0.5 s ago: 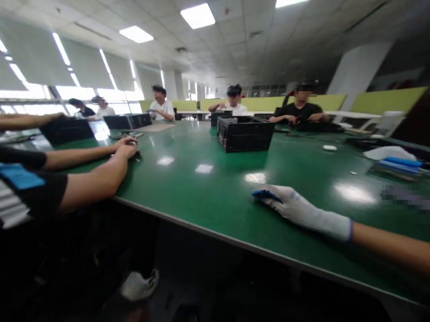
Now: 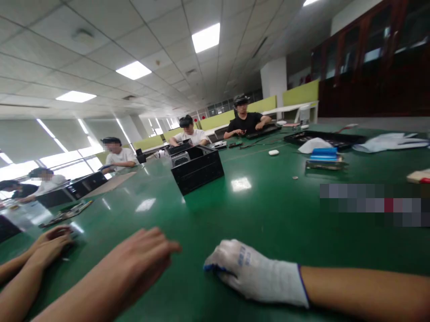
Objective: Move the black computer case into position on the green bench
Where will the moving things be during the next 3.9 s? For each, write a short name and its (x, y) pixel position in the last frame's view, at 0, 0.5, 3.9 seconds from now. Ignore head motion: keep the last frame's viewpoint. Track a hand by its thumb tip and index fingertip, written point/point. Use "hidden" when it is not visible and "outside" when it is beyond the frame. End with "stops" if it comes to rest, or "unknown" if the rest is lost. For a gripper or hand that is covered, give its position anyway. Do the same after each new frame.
black computer case with dark-labelled power supply: (197, 168) (194, 169) (118, 202)
black computer case with white-labelled power supply: (179, 148) (179, 148) (180, 172)
left hand: (155, 232)/(170, 221) (207, 163)/(201, 162) (188, 165)/(184, 164)
right hand: (218, 275)/(206, 267) (215, 255)/(212, 256) (222, 171)/(224, 172)

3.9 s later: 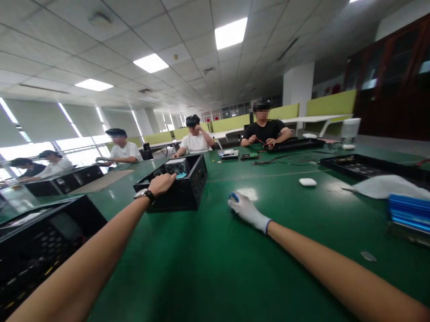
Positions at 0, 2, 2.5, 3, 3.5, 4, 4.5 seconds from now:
black computer case with white-labelled power supply: (175, 183) outside outside (45, 262) stops
left hand: (179, 185)/(176, 181) (148, 319)/(188, 289) unknown
right hand: (226, 203)/(229, 205) (205, 204)/(206, 193) (182, 224)/(183, 198) (144, 227)/(145, 223) (205, 198)/(210, 202) (204, 209)/(204, 206) (206, 205)/(206, 202)

